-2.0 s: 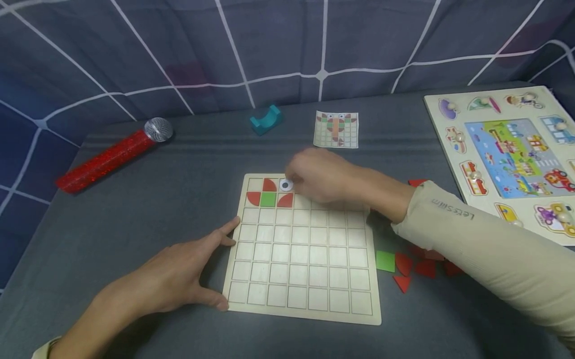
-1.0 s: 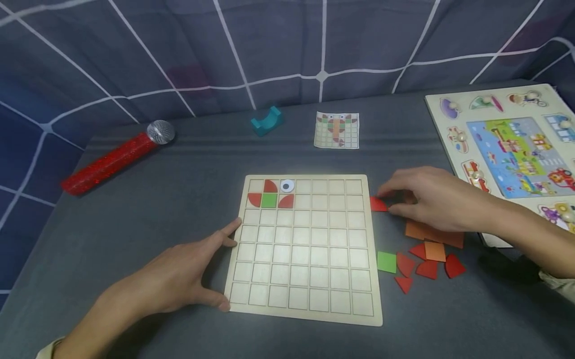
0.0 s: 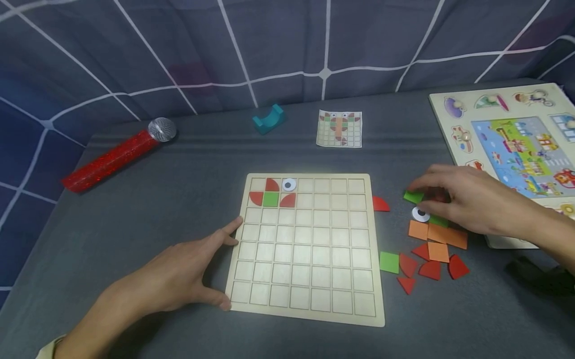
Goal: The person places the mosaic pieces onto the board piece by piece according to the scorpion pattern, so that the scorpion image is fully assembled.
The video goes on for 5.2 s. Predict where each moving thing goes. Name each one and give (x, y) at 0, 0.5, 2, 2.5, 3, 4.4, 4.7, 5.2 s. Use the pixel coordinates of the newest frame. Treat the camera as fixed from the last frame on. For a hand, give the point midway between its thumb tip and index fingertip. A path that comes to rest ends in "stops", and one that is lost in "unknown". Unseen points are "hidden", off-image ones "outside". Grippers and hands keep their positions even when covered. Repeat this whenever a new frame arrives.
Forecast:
orange square tile: (419, 229) (417, 228) (390, 221) (333, 206) (305, 195) stops
right hand: (414, 202) (412, 230) (387, 229) (333, 212) (304, 194) (303, 201) (315, 198) (361, 202)

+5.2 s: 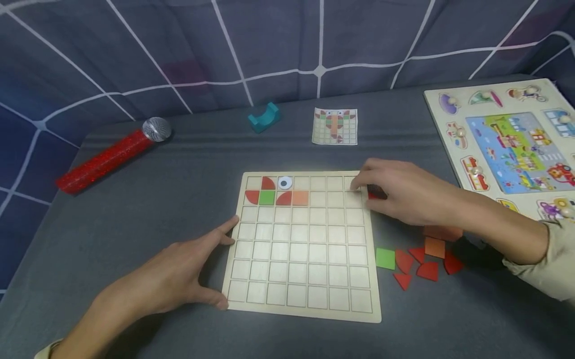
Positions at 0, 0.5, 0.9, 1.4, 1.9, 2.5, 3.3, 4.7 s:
red quarter-circle tile: (373, 196) (373, 196) (373, 196) (375, 203) (378, 199) (333, 197) (315, 198) (317, 198)
right hand: (357, 199) (364, 203) (364, 204) (370, 209) (371, 205) (329, 196) (312, 197) (319, 200)

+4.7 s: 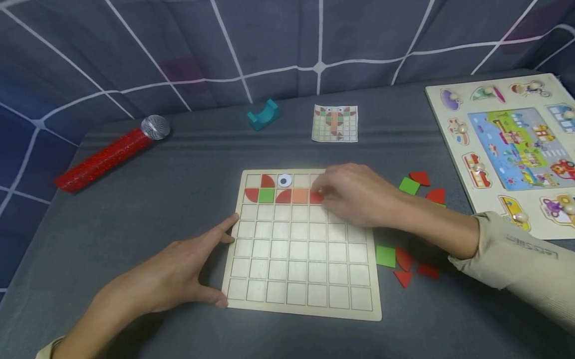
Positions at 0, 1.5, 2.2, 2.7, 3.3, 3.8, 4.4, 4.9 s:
round white eye tile: hidden (414, 204) (405, 202) (353, 187) (317, 178) stops
right hand: (319, 198) (407, 202) (399, 203) (350, 193) (313, 182) stops

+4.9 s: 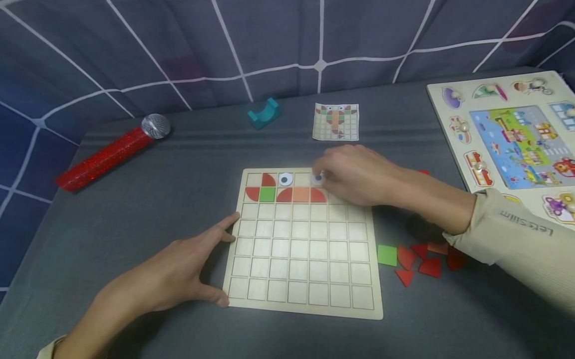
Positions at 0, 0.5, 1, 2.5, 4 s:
green square tile: (387, 255) (387, 255) (387, 255) (387, 252) (335, 193)
right hand: (318, 181) (365, 203) (381, 242) (379, 258) (334, 194)

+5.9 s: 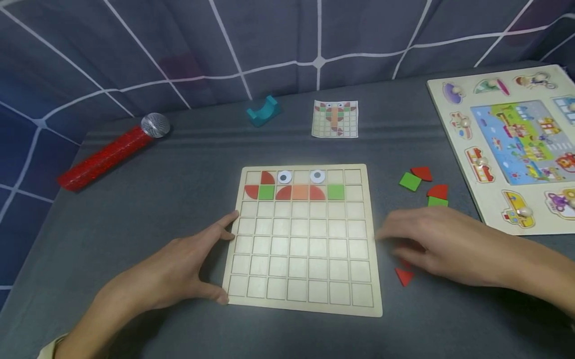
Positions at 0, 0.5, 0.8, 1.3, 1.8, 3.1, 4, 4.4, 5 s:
red quarter-circle tile: (406, 255) (406, 255) (407, 260) (399, 241) (362, 203) (335, 177) stops
right hand: (384, 251) (401, 264) (396, 264) (395, 251) (362, 205) (330, 179) (332, 181) (348, 176) (409, 185)

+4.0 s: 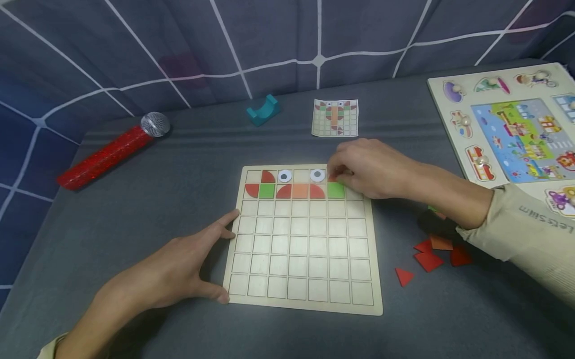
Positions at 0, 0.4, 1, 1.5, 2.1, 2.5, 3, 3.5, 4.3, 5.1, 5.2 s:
red quarter-circle tile: (438, 190) (438, 190) (438, 190) (438, 190) (442, 192) (431, 186) (381, 196) (352, 187) stops
right hand: (333, 180) (349, 175) (409, 184) (435, 191) (435, 194) (424, 192) (379, 199) (352, 189) stops

